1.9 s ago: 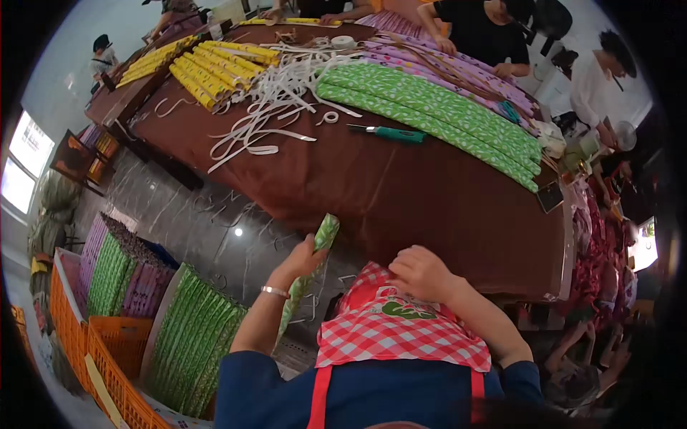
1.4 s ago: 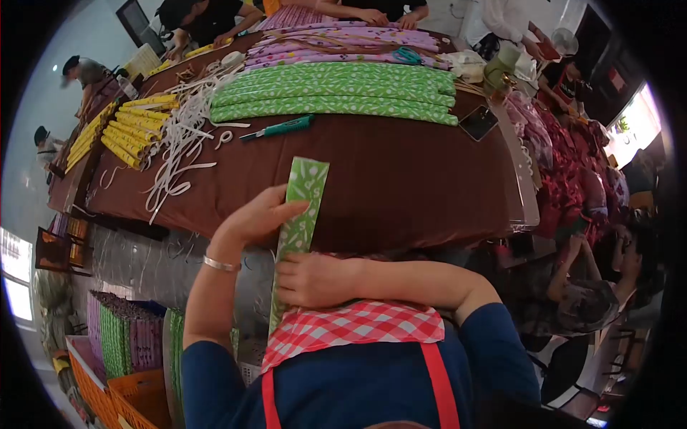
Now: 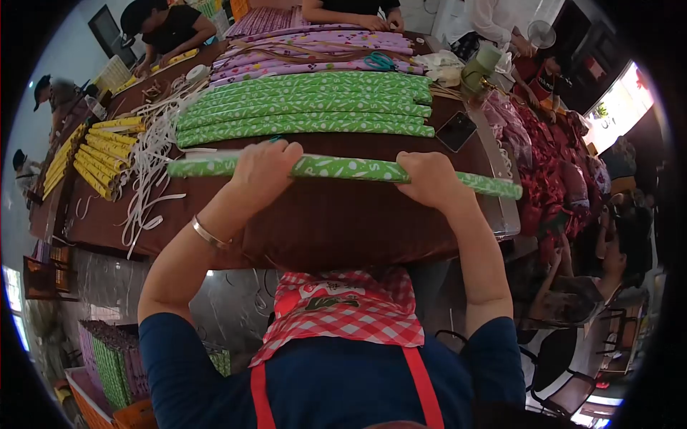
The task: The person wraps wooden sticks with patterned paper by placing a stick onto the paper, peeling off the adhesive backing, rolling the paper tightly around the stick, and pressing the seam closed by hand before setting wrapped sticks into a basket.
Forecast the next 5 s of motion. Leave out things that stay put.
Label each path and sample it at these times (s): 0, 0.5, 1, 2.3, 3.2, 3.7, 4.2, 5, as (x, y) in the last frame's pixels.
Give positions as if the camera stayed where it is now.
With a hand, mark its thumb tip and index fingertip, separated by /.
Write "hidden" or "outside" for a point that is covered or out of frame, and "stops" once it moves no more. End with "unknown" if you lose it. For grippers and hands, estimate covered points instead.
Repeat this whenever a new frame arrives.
green patterned wrapping paper roll: (349, 168) (333, 179) (329, 195) (313, 207) (373, 206) (386, 206) (347, 207) (330, 211)
left hand: (292, 181)/(284, 165) (284, 180)/(281, 170) (284, 209)/(279, 192) (231, 206)/(226, 191) (359, 219)/(363, 194) (359, 218)/(362, 195) (353, 223)/(355, 202) (352, 217)/(348, 207)
right hand: (400, 181)/(403, 163) (376, 192)/(382, 177) (358, 209)/(366, 193) (360, 209)/(366, 195) (380, 212)/(386, 195) (469, 199)/(472, 195) (412, 222)/(416, 203) (408, 208)/(412, 203)

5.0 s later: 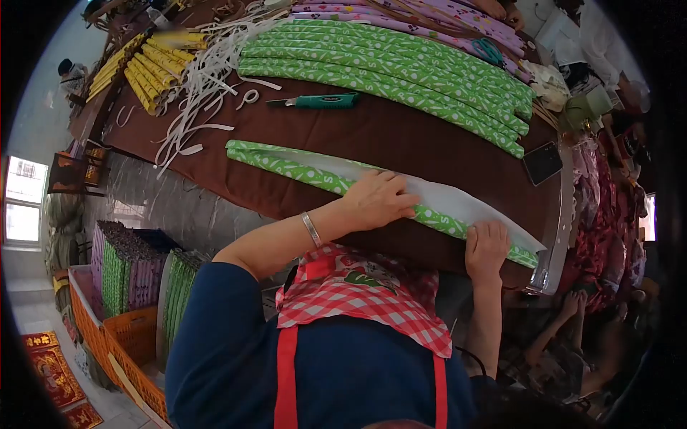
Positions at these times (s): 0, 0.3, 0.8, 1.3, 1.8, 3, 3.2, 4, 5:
green patterned wrapping paper roll: (389, 197) (390, 195) (384, 194) (399, 200) (438, 215) (472, 229) (472, 230) (469, 226) (426, 194)
small white tape roll: (251, 97) (251, 97) (251, 97) (249, 93) (377, 123) (516, 225) (513, 225) (509, 186) (480, 164)
left hand: (410, 214)/(410, 203) (409, 206)/(413, 194) (241, 92)/(247, 91) (241, 97)/(242, 94) (368, 133)/(386, 130) (511, 229)/(512, 232) (507, 229)/(509, 231) (505, 196)/(501, 194) (355, 180)/(357, 163)
right hand: (469, 228)/(475, 224) (471, 225)/(477, 223) (471, 227)/(477, 224) (471, 226)/(479, 226) (475, 227)/(481, 226) (512, 249)/(521, 246) (508, 255)/(517, 252) (500, 261)/(517, 253) (538, 260)/(547, 252)

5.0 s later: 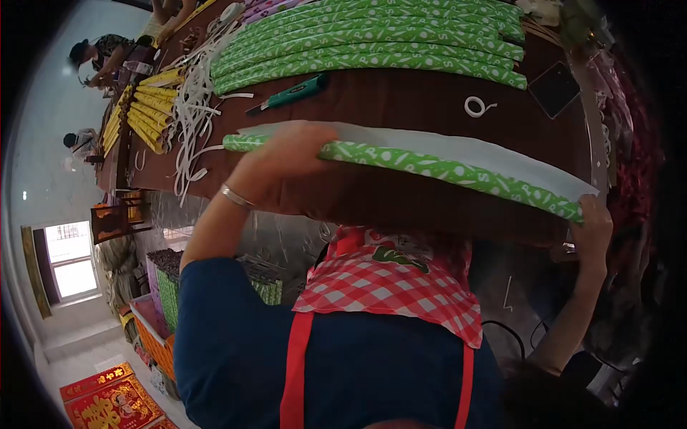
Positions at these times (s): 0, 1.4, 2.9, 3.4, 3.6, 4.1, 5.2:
green patterned wrapping paper roll: (413, 159) (417, 165) (462, 179) (485, 181) (492, 177) (504, 180) (503, 177)
small white tape roll: (474, 106) (474, 106) (474, 100) (563, 184) (556, 175) stops
left hand: (333, 164)/(331, 146) (294, 163)/(281, 144) (476, 109)/(470, 101) (563, 186)/(566, 181) (557, 181)/(558, 178) (558, 178)/(559, 179) (564, 181)/(558, 179)
right hand: (572, 211)/(579, 200) (543, 205)/(560, 190) (537, 193)/(551, 189) (535, 190)/(558, 185) (540, 191)/(559, 189) (547, 194)/(558, 192) (577, 190)/(579, 190)

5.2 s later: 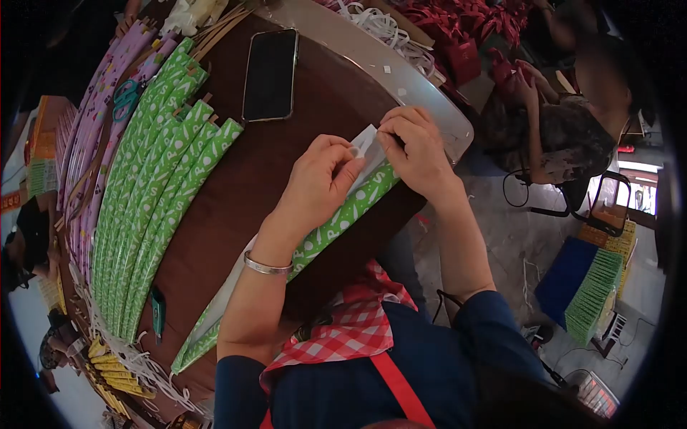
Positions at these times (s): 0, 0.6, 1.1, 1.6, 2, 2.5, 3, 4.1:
small white tape roll: (350, 157) (339, 164) (341, 164) (343, 163) (342, 163) hidden hidden (306, 186)
left hand: (357, 161)/(351, 162) (347, 162)/(337, 164) (347, 161)/(334, 168) (345, 161)/(334, 164) (343, 161)/(332, 166) (339, 161)/(331, 168) (339, 161)/(331, 167) (312, 193)/(293, 190)
right hand: (384, 136)/(387, 134) (382, 132)/(385, 129) (380, 128)/(384, 128) (377, 129)/(379, 131) (376, 127)/(380, 129) (376, 126)/(381, 129) (375, 127)/(381, 128) (356, 182)/(354, 158)

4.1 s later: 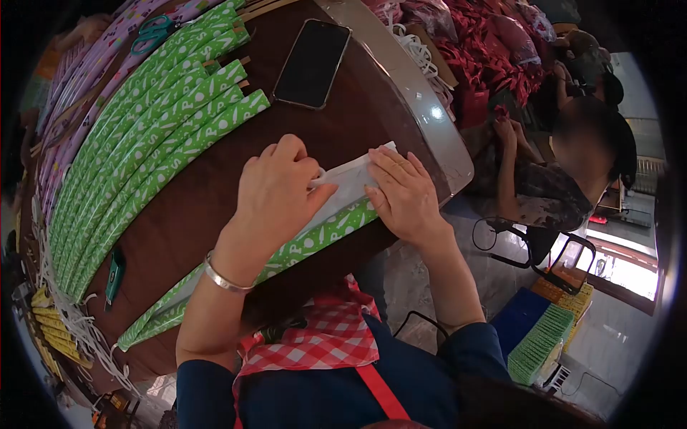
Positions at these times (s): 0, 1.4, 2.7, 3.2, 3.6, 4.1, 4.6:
green patterned wrapping paper roll: (288, 245) (263, 255) (253, 262) (254, 262) (248, 266) (237, 274) (224, 280)
small white tape roll: (316, 181) (207, 255) (210, 251) (212, 250) (210, 250) (213, 246) (167, 288)
left hand: (327, 189)/(309, 181) (218, 249)/(211, 260) (218, 242)/(209, 252) (220, 242)/(210, 252) (219, 240)/(211, 251) (219, 238)/(212, 248) (176, 289)/(166, 290)
right hand: (368, 191)/(371, 167) (372, 189)/(371, 165) (376, 189)/(373, 168) (377, 188)/(373, 167) (347, 211)/(343, 186) (271, 274)/(256, 242) (270, 271)/(257, 240)

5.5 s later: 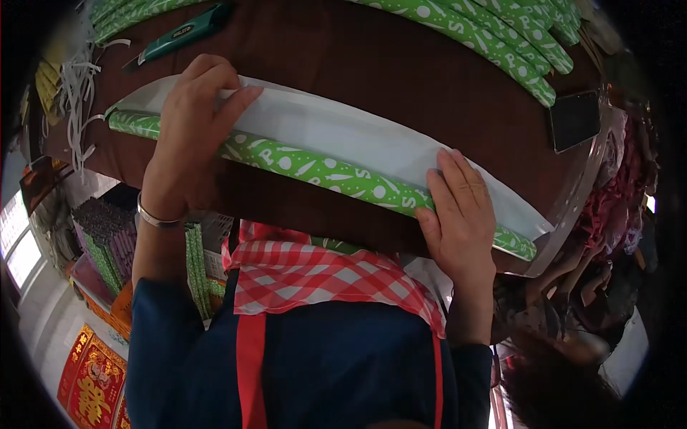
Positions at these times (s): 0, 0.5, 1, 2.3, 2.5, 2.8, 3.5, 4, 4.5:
green patterned wrapping paper roll: (331, 163) (321, 160) (317, 159) (259, 138) (256, 138) (254, 136) (241, 137) (260, 136) (240, 138)
small white tape roll: (229, 90) (235, 86) (237, 85) (184, 79) (161, 84) (148, 82) stops
left hand: (245, 90)/(229, 90) (255, 88)/(235, 87) (259, 86)/(237, 85) (190, 90)/(180, 85) (164, 93)/(158, 90) (151, 90)/(148, 87) (152, 81)/(151, 84) (155, 74)/(144, 81) (156, 74)/(145, 81)

